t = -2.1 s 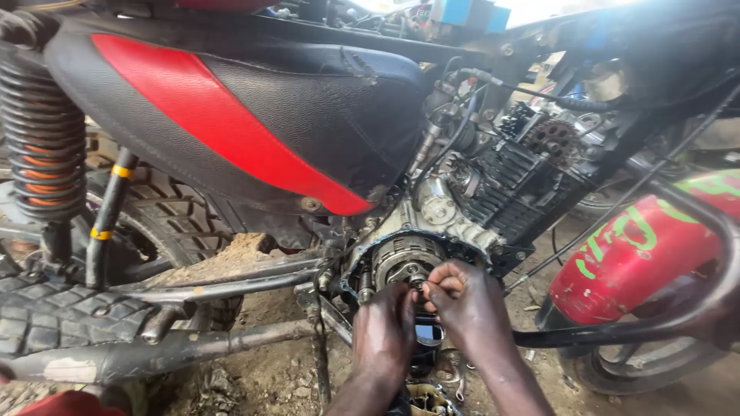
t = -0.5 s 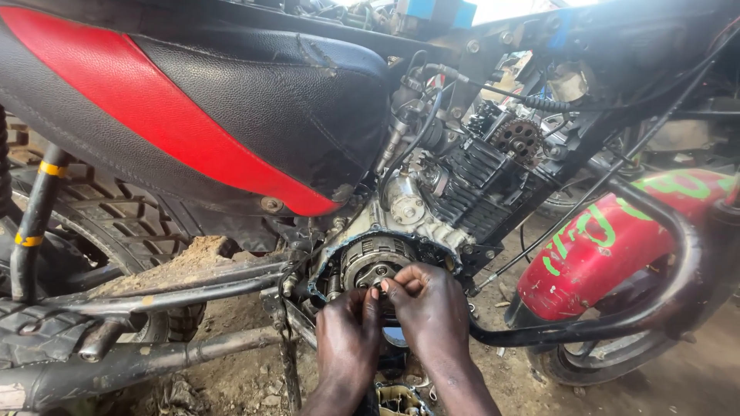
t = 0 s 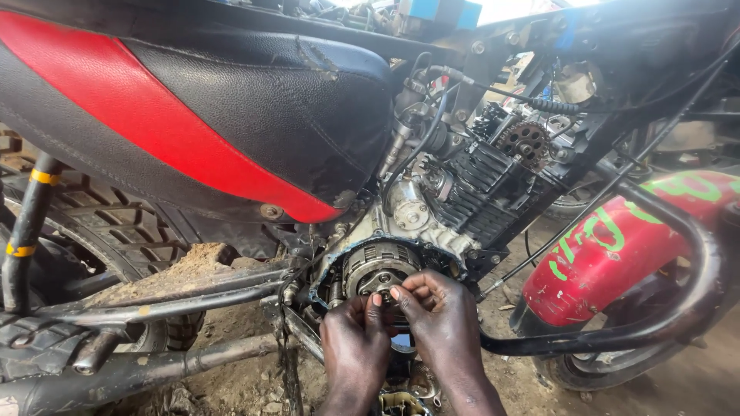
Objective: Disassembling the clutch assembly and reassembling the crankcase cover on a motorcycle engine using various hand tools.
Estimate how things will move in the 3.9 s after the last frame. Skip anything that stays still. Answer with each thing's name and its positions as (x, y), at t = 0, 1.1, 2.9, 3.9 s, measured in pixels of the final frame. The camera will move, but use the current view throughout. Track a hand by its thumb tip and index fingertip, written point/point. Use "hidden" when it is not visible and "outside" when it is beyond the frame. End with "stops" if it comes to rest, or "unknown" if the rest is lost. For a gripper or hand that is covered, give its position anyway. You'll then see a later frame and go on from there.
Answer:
right hand: (394, 298)/(399, 297) (399, 311)/(397, 291) (483, 403)/outside (430, 347)/(440, 379)

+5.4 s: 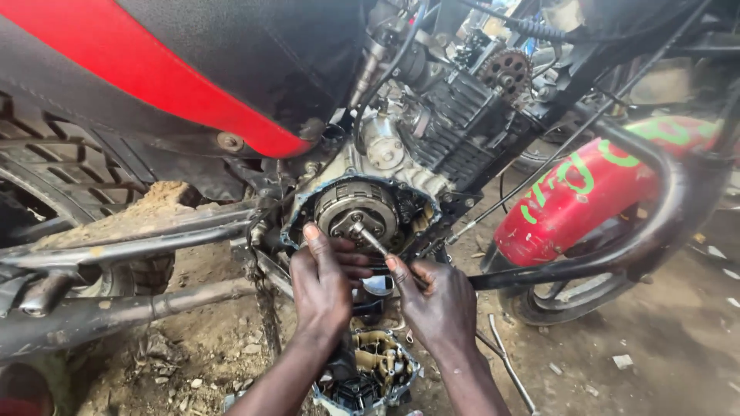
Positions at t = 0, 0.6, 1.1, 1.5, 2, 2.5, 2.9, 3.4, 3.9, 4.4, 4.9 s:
T-handle socket wrench: (430, 295) (430, 292) (430, 295) (432, 292) (424, 296) (455, 276) (529, 252) (406, 321) (421, 314) (419, 306) (419, 322)
left hand: (309, 230)/(356, 252) (308, 230)/(355, 253) (311, 227)/(353, 260) (309, 227)/(354, 260) (354, 237)/(365, 268) (306, 167)/(335, 191) (355, 248)/(384, 255) (353, 254)/(353, 253) (328, 238)/(364, 242) (289, 229)/(368, 240) (273, 219)/(366, 242)
right hand: (392, 262)/(416, 303) (401, 275)/(414, 308) (389, 275)/(417, 309) (388, 274)/(412, 282) (384, 272)/(404, 305) (381, 298)/(359, 324) (511, 253)/(467, 237) (419, 334)/(425, 339) (440, 327)/(444, 328) (440, 330)/(441, 324) (435, 337)/(442, 335)

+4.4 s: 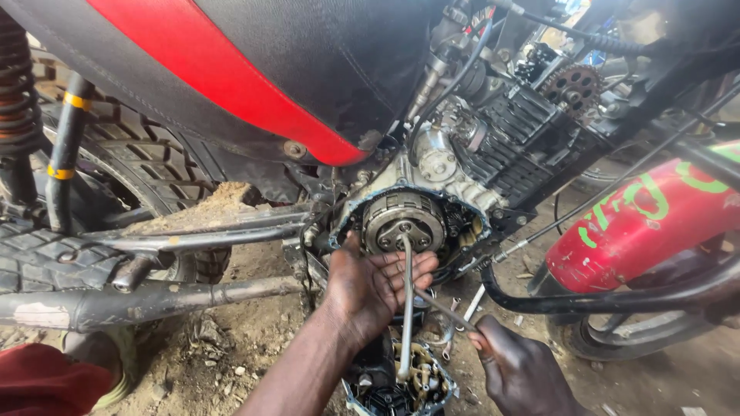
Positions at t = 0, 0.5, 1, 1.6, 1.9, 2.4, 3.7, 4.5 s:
T-handle socket wrench: (462, 322) (462, 339) (450, 341) (465, 331) (459, 325) (460, 329) (466, 333) (453, 343)
left hand: (341, 234)/(417, 251) (329, 223)/(414, 253) (345, 243)/(408, 255) (385, 254)/(409, 258) (361, 252)/(410, 258) (341, 250)/(412, 266) (346, 246)/(406, 270) (335, 246)/(407, 265)
right hand: (483, 349)/(485, 343) (478, 356)/(486, 355) (457, 344)/(465, 339) (482, 344)/(491, 343) (483, 345)/(484, 338) (483, 348)/(485, 341) (488, 352)/(496, 350) (469, 358)/(482, 364)

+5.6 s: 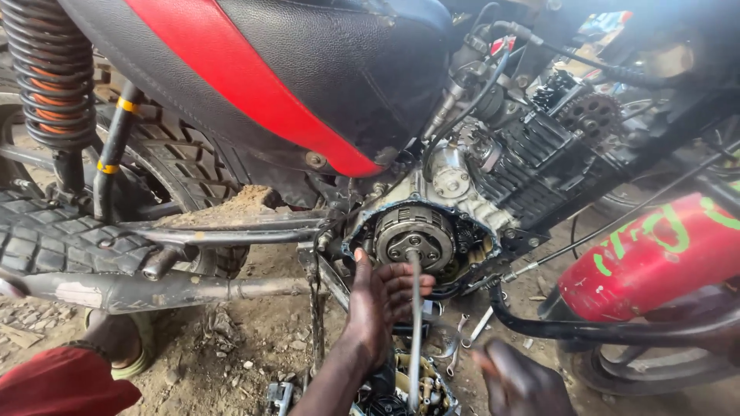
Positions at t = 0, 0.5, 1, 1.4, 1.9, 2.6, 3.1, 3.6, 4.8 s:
T-handle socket wrench: (465, 344) (475, 363) (477, 361) (467, 350) (460, 344) (456, 346) (454, 358) (463, 367) (469, 351)
right hand: (488, 364)/(488, 367) (498, 378)/(495, 380) (504, 384)/(494, 385) (486, 380)/(488, 377) (479, 368)/(483, 370) (479, 364)/(477, 356) (479, 376)/(486, 383) (479, 374)/(490, 377) (509, 379)/(513, 377)

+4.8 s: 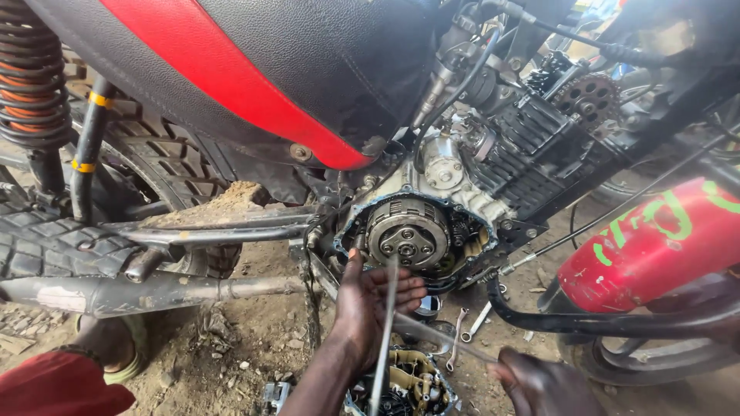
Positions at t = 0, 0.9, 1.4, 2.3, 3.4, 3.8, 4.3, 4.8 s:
T-handle socket wrench: (465, 348) (467, 347) (469, 341) (466, 372) (469, 386) (471, 350) (470, 343) (466, 402)
right hand: (506, 376)/(510, 374) (495, 375)/(502, 374) (498, 371)/(499, 379) (498, 393)/(503, 397) (497, 403)/(504, 408) (501, 379)/(498, 384) (497, 371)/(500, 373) (491, 413)/outside

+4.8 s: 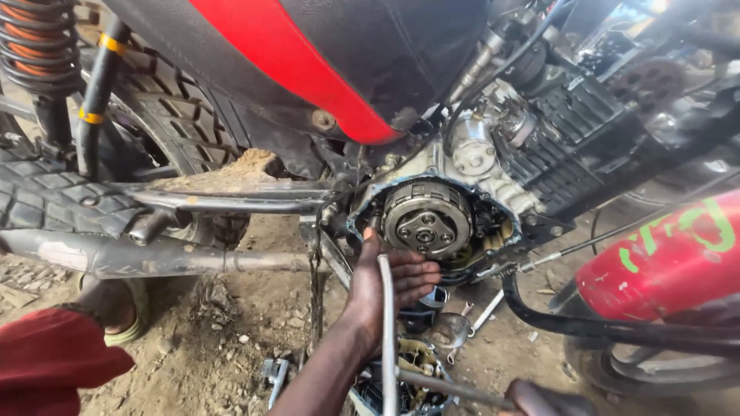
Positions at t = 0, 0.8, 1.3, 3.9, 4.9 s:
T-handle socket wrench: (476, 395) (481, 353) (505, 402) (501, 343) (467, 318)
left hand: (362, 230)/(426, 257) (366, 230)/(428, 256) (391, 235)/(433, 256) (419, 296)/(425, 280) (408, 283)/(425, 258)
right hand: (502, 409)/outside (520, 376)/(513, 386) (524, 414)/outside (504, 379)/(487, 365) (498, 337)/(499, 335)

